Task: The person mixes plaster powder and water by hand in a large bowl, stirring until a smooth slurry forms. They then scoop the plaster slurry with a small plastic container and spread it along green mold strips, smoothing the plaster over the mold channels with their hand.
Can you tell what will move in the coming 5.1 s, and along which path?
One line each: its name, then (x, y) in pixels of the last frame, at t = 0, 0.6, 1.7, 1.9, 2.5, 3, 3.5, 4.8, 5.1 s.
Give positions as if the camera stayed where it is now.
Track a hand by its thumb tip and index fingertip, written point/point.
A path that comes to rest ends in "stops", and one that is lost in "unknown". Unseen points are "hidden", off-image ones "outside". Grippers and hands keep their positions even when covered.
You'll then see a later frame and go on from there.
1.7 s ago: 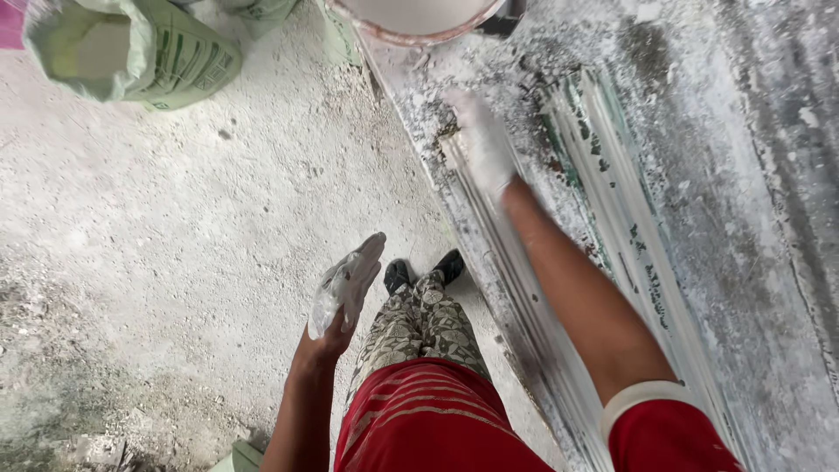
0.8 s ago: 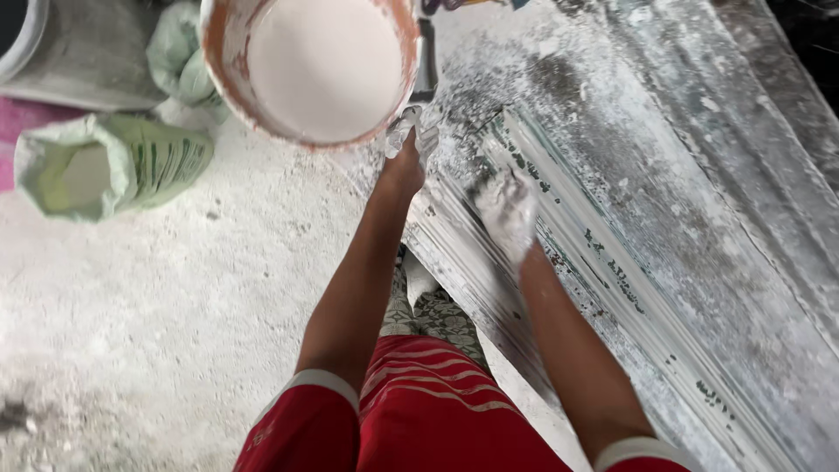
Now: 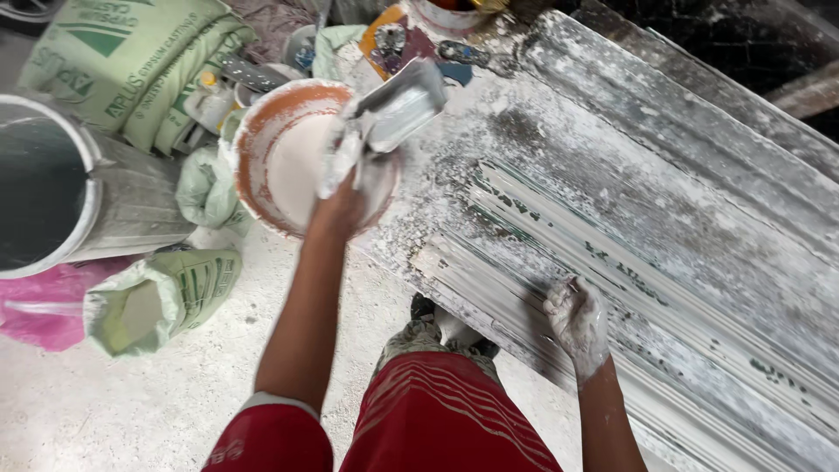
small grey plastic scoop: (400, 105) (358, 181) (467, 154) (481, 167) (458, 171) (485, 182) (581, 235) outside outside
left hand: (383, 144)/(368, 111) (363, 193)/(353, 159) (422, 149)/(429, 140) (447, 160)/(451, 154) (439, 167)/(437, 152) (465, 181)/(464, 162) (563, 223)/(565, 204) outside outside
right hand: (581, 278)/(571, 284) (556, 257)/(551, 264) (612, 319)/(606, 323) (631, 345)/(623, 351) (637, 366)/(627, 368) (635, 375)/(626, 375) (671, 443)/(660, 439) outside outside

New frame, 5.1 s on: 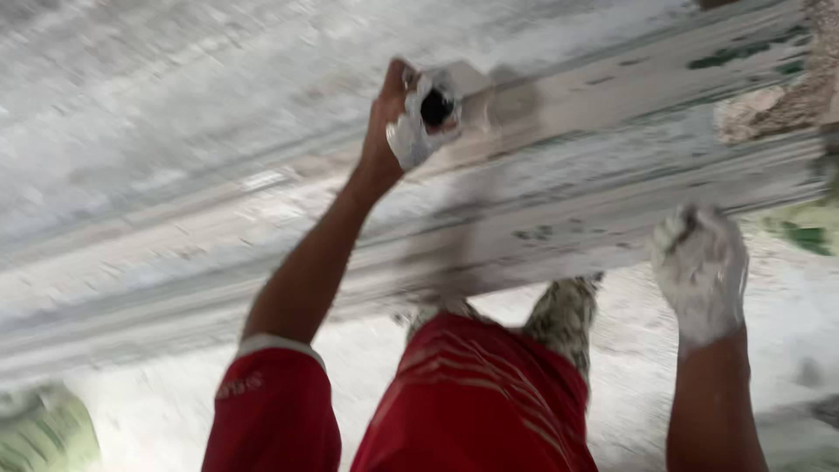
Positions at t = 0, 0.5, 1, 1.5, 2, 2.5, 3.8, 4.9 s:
small grey plastic scoop: (456, 100) (716, 30) (717, 44) (592, 66) (399, 116) (172, 237) (78, 196) outside
left hand: (464, 114)/(441, 81) (736, 55)/(711, 11) (726, 72)/(691, 20) (608, 79)/(555, 49) (449, 135)/(398, 117) (183, 253)/(173, 250) (85, 202)/(70, 193) outside
right hand: (701, 207)/(689, 213) outside/(730, 14) (703, 49)/(682, 65) outside/(785, 4) outside (317, 99)/(326, 101) (131, 148)/(147, 175) (136, 183)/(141, 212)

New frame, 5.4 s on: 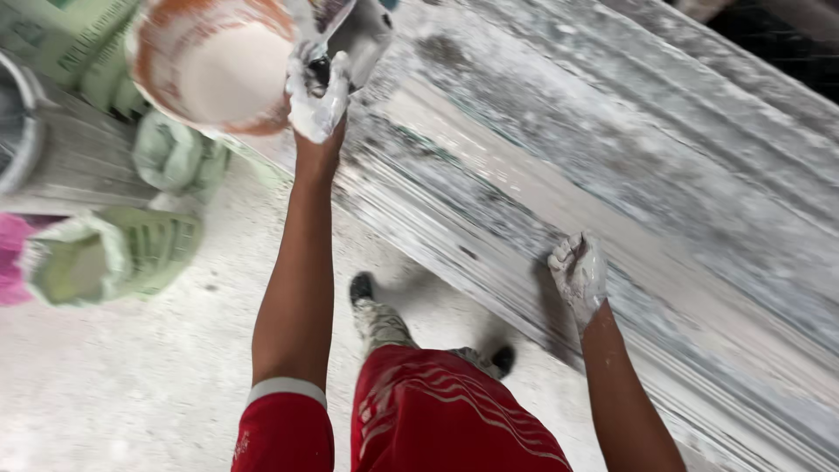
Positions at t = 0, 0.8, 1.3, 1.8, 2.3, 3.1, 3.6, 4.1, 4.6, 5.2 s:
small grey plastic scoop: (357, 39) (302, 117) (282, 74) (336, 110) (360, 165) (389, 178) (474, 229) (603, 308) (757, 412) outside
left hand: (344, 59)/(316, 38) (302, 108)/(286, 101) (255, 70)/(268, 75) (289, 103)/(305, 92) (336, 151)/(334, 147) (372, 172)/(374, 158) (462, 216)/(465, 200) (591, 292)/(597, 281) (745, 393)/(762, 379) outside
right hand: (586, 223)/(579, 243) (533, 224)/(521, 243) (545, 243)/(533, 260) (586, 322)/(574, 343) (600, 382)/(580, 394) (575, 407)/(551, 422) outside outside outside outside

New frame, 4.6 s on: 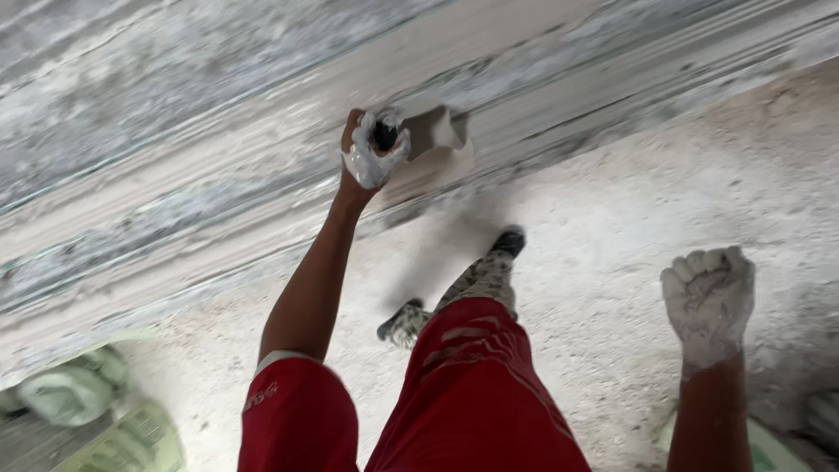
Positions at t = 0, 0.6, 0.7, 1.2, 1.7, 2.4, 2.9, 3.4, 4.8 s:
small grey plastic scoop: (427, 134) (731, 4) outside outside outside outside outside (650, 44) (170, 283)
left hand: (405, 132)/(392, 112) (646, 44)/(632, 14) (683, 23)/outside outside outside outside outside (644, 38)/(601, 33) (275, 244)/(217, 258)
right hand: (730, 246)/(723, 285) outside outside outside outside outside outside outside (214, 53)/(231, 66)

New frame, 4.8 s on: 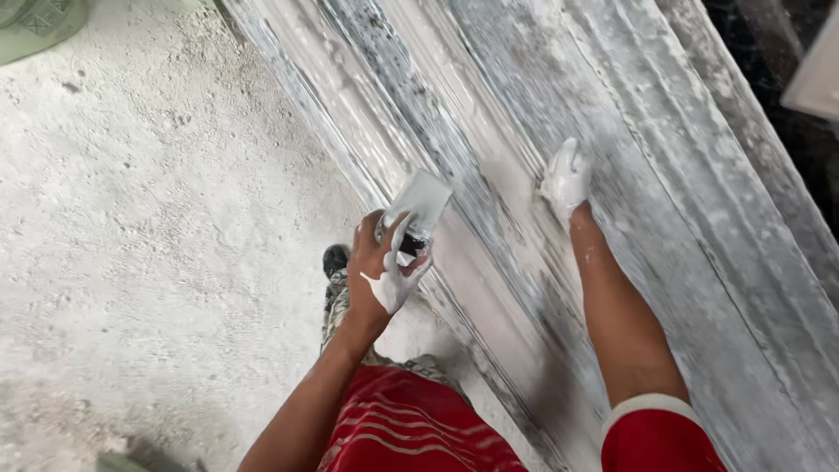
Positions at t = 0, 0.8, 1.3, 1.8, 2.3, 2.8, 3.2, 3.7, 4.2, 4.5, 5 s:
small grey plastic scoop: (419, 210) (547, 144) outside outside outside stops
left hand: (434, 252)/(416, 205) (548, 180)/(546, 140) outside outside outside (422, 26)/outside (486, 141)/(445, 95) (567, 269)/(537, 226) (646, 370)/(612, 337) (687, 440)/(654, 402) outside
right hand: (573, 136)/(564, 153) (635, 233)/(617, 236) (537, 128)/(520, 132) outside outside outside (458, 101)/(452, 79) (551, 247)/(535, 229) (651, 377)/(631, 340) (701, 455)/(678, 412) outside

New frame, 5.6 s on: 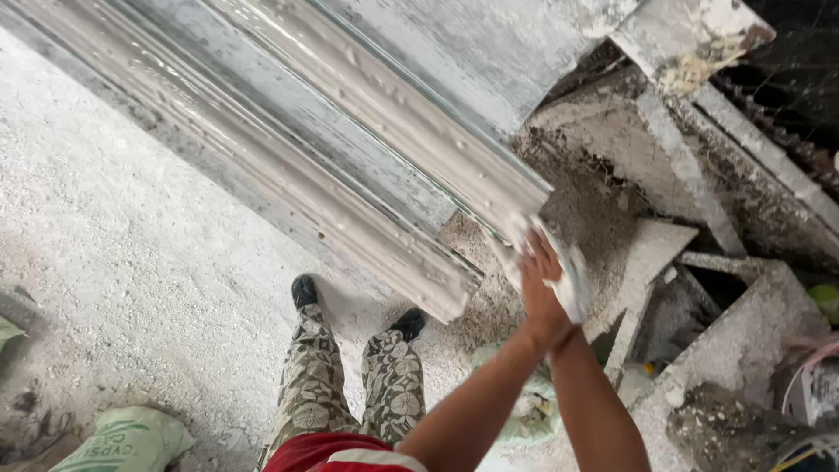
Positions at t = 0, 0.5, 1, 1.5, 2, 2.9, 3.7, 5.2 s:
left hand: (581, 306)/(554, 237) (463, 264)/(492, 250) (98, 148)/(168, 131) outside outside outside outside outside
right hand: (560, 254)/(542, 262) (607, 189)/(605, 213) (422, 10)/(439, 23) outside outside outside outside outside

